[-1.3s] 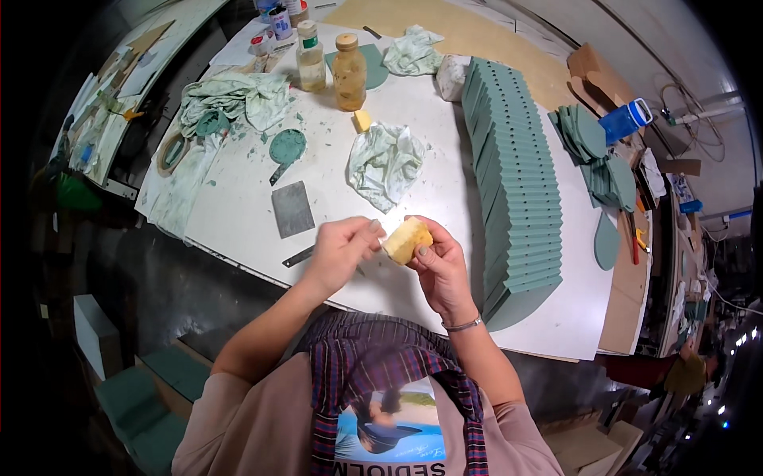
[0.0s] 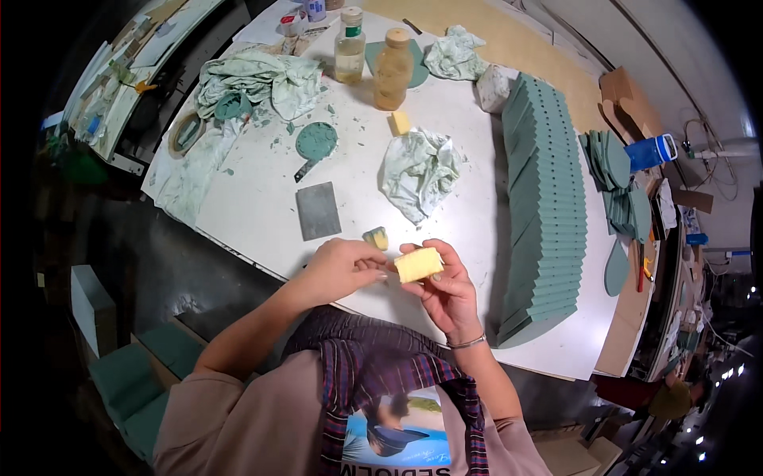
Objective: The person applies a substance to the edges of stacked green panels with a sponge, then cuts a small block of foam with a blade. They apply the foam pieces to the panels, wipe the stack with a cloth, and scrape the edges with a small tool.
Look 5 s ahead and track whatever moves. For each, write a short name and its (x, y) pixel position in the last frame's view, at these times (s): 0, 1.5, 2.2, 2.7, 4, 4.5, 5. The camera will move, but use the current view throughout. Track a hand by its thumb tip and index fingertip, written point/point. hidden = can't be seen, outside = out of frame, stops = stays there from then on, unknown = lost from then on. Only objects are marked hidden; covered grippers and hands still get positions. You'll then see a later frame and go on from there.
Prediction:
large yellow sponge piece: (418, 264) (281, 126) (260, 112) (259, 117) (267, 115) stops
thin green-coated spatula strip: hidden (235, 111) (229, 115) (239, 118) (231, 114) (250, 120) (250, 117)
left hand: (386, 274)/(387, 261) (224, 109)/(224, 108) (211, 126)/(213, 128) (221, 131)/(222, 132) (213, 126)/(215, 128) (237, 134)/(239, 139) (241, 133)/(240, 138)
right hand: (432, 272)/(424, 239) (293, 118)/(279, 127) (270, 108)/(254, 115) (265, 107)/(251, 115) (275, 111)/(262, 117) stops

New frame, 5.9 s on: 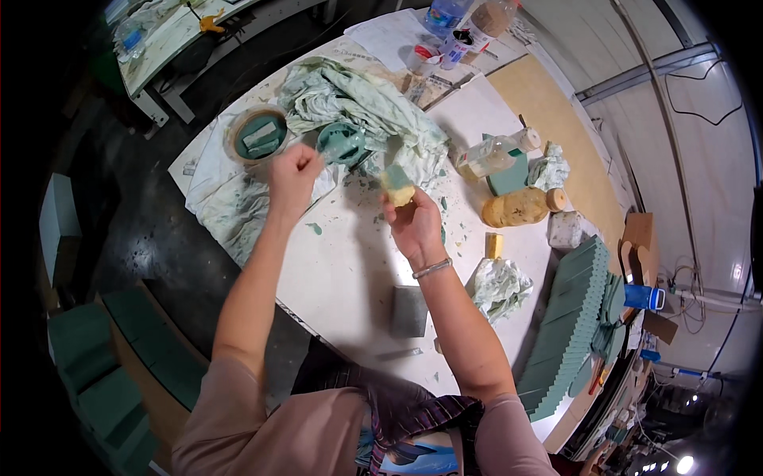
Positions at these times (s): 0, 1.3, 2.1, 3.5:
large yellow sponge piece: (397, 186) (399, 198) (400, 204) (430, 215)
thin green-coated spatula strip: (340, 151) (391, 198) (377, 186) (410, 215)
left hand: (320, 160)/(320, 166) (363, 201)/(360, 208) (358, 196)/(358, 202) (376, 230)/(377, 233)
right hand: (410, 186)/(391, 179) (412, 191)/(393, 191) (414, 198)/(395, 192) (442, 209)/(429, 209)

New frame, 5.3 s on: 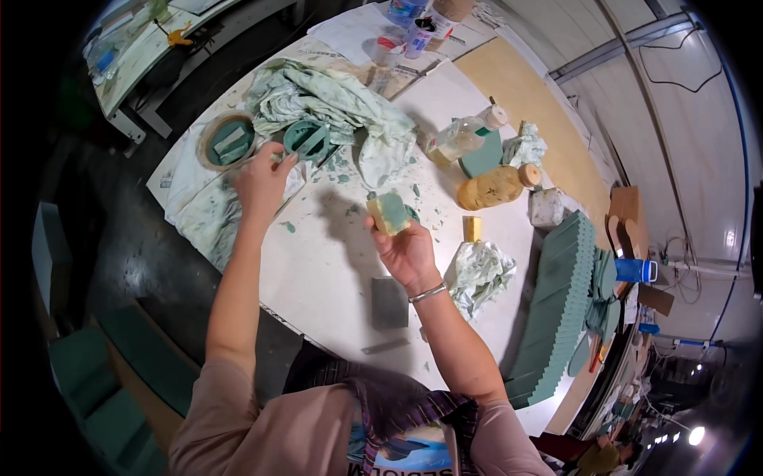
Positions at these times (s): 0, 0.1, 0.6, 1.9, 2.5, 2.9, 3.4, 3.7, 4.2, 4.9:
large yellow sponge piece: (389, 213) (393, 216) (438, 287) (556, 365) (557, 369) (552, 366) (565, 375) (563, 366) (576, 345) (572, 337)
left hand: (289, 159)/(283, 155) (296, 174)/(291, 162) (432, 298)/(448, 270) (558, 375)/(561, 348) (547, 373)/(567, 362) (543, 371)/(562, 358) (556, 376)/(575, 372) (552, 367)/(573, 364) (571, 344)/(585, 342) (561, 343)/(578, 335)
right hand: (396, 213)/(377, 203) (397, 217)/(379, 203) (458, 274)/(440, 277) (517, 397)/(537, 374) stops

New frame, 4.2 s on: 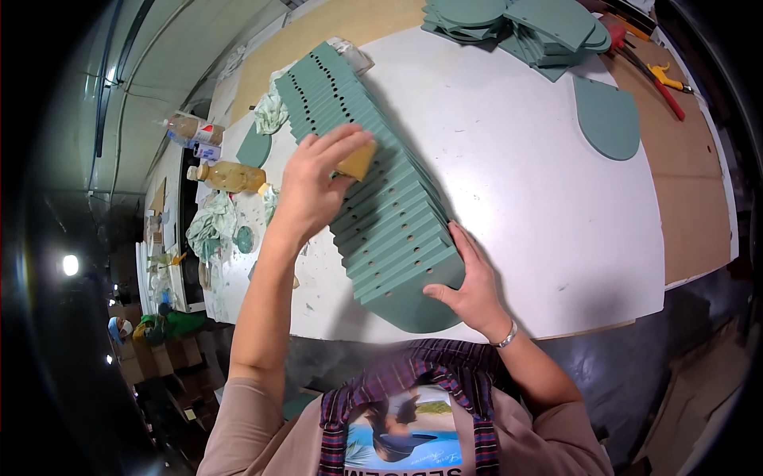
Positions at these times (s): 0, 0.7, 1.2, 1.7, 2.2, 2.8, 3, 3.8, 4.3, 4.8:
large yellow sponge piece: (356, 159) (338, 164) (294, 193) (301, 182) (312, 170) (360, 135) (337, 120) (338, 105) (318, 106) (297, 136)
left hand: (340, 172)/(368, 136) (335, 186)/(354, 146) (306, 214)/(309, 174) (305, 202)/(313, 165) (319, 188)/(323, 151) (352, 150)/(367, 116) (337, 135)/(348, 102) (335, 118)/(330, 92) (324, 115)/(313, 98) (302, 145)/(289, 127)

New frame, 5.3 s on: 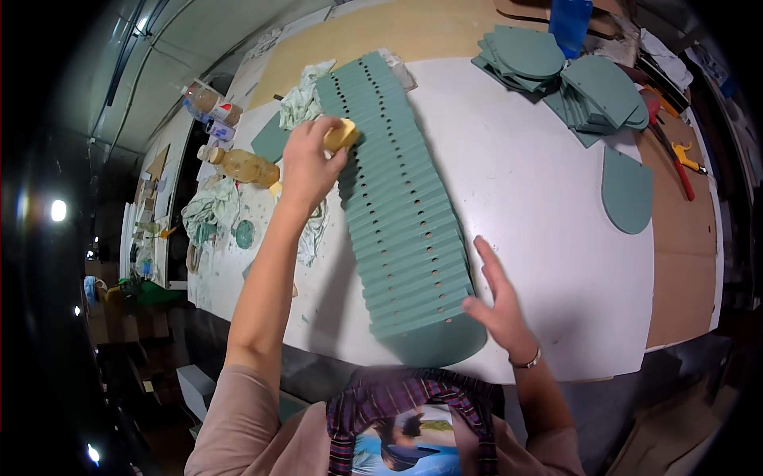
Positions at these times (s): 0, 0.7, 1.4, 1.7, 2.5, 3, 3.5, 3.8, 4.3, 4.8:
large yellow sponge piece: (341, 136) (362, 146) (352, 134) (364, 141) (397, 129) (375, 139) (315, 172) (345, 169) (360, 212) (458, 266)
left hand: (343, 153)/(342, 129) (357, 162)/(360, 138) (353, 156)/(356, 130) (355, 156)/(358, 133) (384, 139)/(389, 119) (362, 146)/(366, 123) (307, 186)/(309, 164) (355, 187)/(342, 164) (367, 227)/(353, 201) (454, 283)/(448, 257)
right hand: (457, 302)/(479, 243) (425, 167)/(435, 175) (430, 170)/(436, 174) (455, 187)/(454, 172) (437, 338)/(473, 258) stops

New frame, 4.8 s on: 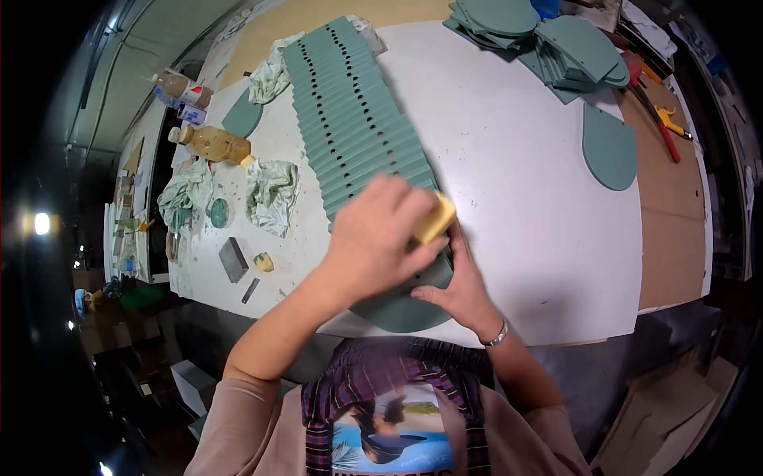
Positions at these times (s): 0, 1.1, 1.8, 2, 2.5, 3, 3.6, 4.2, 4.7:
large yellow sponge piece: (434, 218) (435, 212) (425, 259) (349, 280) (328, 308) (325, 275) (310, 255) (319, 168) (325, 131)
left hand: (431, 237)/(422, 207) (429, 234)/(460, 209) (442, 278)/(424, 233) (371, 296)/(350, 258) (349, 319)/(322, 288) (337, 280)/(310, 254) (331, 257)/(309, 232) (328, 181)/(317, 154) (331, 140)/(320, 112)

